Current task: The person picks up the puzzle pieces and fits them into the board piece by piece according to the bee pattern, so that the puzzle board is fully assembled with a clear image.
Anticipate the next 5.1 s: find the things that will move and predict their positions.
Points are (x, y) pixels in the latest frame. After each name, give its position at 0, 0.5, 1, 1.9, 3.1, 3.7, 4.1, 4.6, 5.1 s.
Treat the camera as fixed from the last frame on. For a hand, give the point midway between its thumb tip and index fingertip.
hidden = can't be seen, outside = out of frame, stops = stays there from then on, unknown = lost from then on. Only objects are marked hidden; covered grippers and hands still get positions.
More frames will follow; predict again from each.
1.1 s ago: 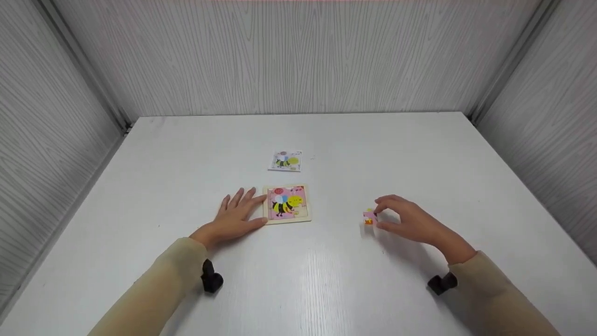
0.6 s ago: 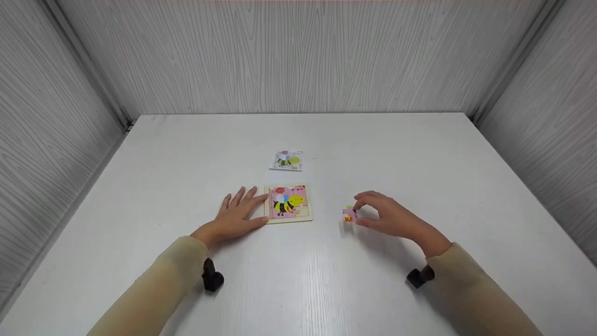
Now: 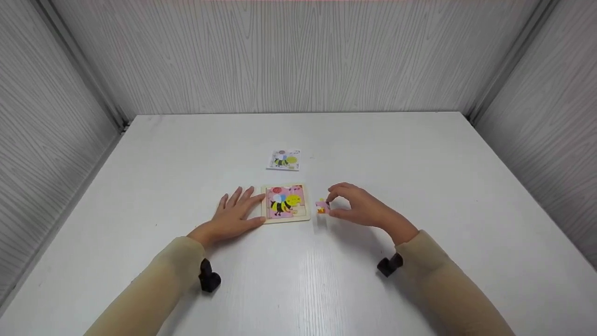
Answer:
small pink puzzle piece: (322, 207) (304, 209) (299, 213) stops
right hand: (325, 205) (306, 204) (299, 208) (299, 208) stops

